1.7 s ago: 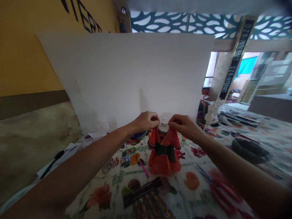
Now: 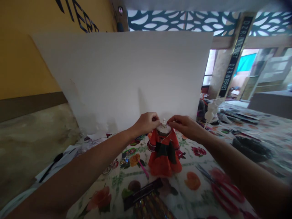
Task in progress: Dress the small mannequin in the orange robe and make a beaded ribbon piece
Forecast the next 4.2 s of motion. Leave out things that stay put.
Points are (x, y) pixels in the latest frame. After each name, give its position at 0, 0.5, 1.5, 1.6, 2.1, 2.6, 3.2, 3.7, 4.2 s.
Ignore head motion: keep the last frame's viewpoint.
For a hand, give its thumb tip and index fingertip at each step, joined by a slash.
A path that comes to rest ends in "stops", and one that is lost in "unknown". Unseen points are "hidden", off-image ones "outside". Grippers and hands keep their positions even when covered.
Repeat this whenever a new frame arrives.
left hand: (159, 123)/(159, 124) (159, 123)/(159, 124) (160, 122)/(159, 124) (160, 122)/(159, 124) (160, 123)/(158, 124) (160, 124)/(159, 125) (159, 128)/(160, 129) (159, 128)/(158, 133) (157, 126)/(156, 130)
right hand: (169, 123)/(169, 128) (168, 123)/(170, 129) (171, 129)/(168, 130) (171, 128)/(168, 129) (173, 125)/(171, 127) (170, 131)/(169, 129) (171, 131)/(169, 129) (172, 130)/(169, 129) (172, 125)/(170, 128)

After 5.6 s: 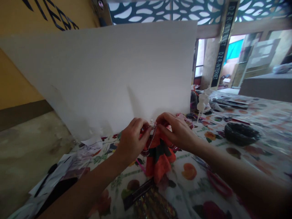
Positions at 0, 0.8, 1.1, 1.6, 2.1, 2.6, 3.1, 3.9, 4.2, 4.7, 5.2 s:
left hand: (150, 128)/(149, 129) (146, 130)/(148, 124) (147, 128)/(147, 126) (150, 125)/(149, 126) (151, 126)/(151, 122) (152, 126)/(151, 121) (147, 126)/(146, 124) (151, 126)/(149, 123) (147, 132)/(147, 129) (147, 131)/(145, 131) (144, 132)/(144, 132)

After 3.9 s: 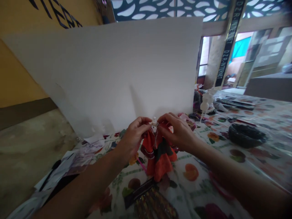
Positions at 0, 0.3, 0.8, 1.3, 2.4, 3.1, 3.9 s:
orange robe with dark sash: (159, 151) (159, 151) (159, 151) (160, 153) (162, 149) (161, 148) (160, 144)
left hand: (153, 125)/(151, 122) (149, 132)/(149, 128) (149, 131)/(146, 130) (146, 131)/(146, 131) (152, 129)/(152, 129) (153, 131)/(153, 129) (156, 133)/(150, 119)
right hand: (160, 127)/(158, 125) (162, 127)/(160, 125) (166, 128)/(161, 123) (167, 125)/(162, 122) (169, 124)/(164, 123) (168, 122)/(161, 120) (165, 120)/(160, 120)

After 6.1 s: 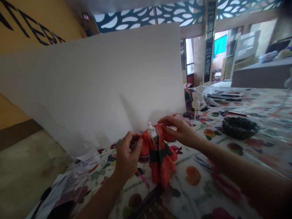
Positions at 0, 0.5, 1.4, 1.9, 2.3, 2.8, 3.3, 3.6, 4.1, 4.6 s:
left hand: (141, 138)/(142, 138) (148, 140)/(145, 138) (152, 137)/(149, 128) (153, 140)/(148, 128) (151, 146)/(148, 133) (149, 153)/(150, 149) unknown
right hand: (165, 128)/(158, 124) (164, 130)/(158, 127) (158, 135)/(155, 125) (156, 140)/(153, 125) (156, 140)/(153, 126) (156, 139)/(155, 126) (155, 139)/(154, 127) (155, 140)/(154, 127) stops

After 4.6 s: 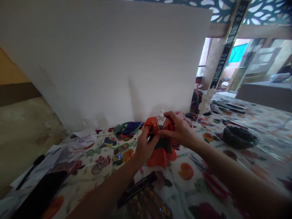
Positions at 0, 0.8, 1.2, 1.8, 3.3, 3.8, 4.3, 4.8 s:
left hand: (159, 134)/(158, 128) (162, 135)/(159, 128) (160, 134)/(158, 128) (160, 132)/(155, 124) (160, 133)/(155, 127) (155, 134)/(155, 127) (152, 132)/(154, 129) (157, 132)/(155, 135)
right hand: (158, 131)/(162, 117) (158, 131)/(163, 119) (158, 131)/(162, 118) (174, 136)/(177, 119) (158, 133)/(158, 129) (158, 132)/(160, 133) stops

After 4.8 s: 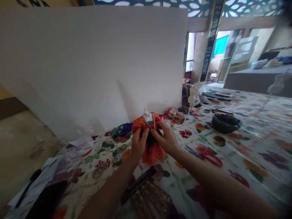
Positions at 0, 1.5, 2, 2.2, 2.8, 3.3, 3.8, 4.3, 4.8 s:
right hand: (151, 129)/(153, 130) (154, 130)/(151, 129) (152, 131)/(150, 128) (151, 131)/(151, 129) (153, 131)/(154, 133) (154, 132)/(152, 131) (155, 134)/(157, 130) stops

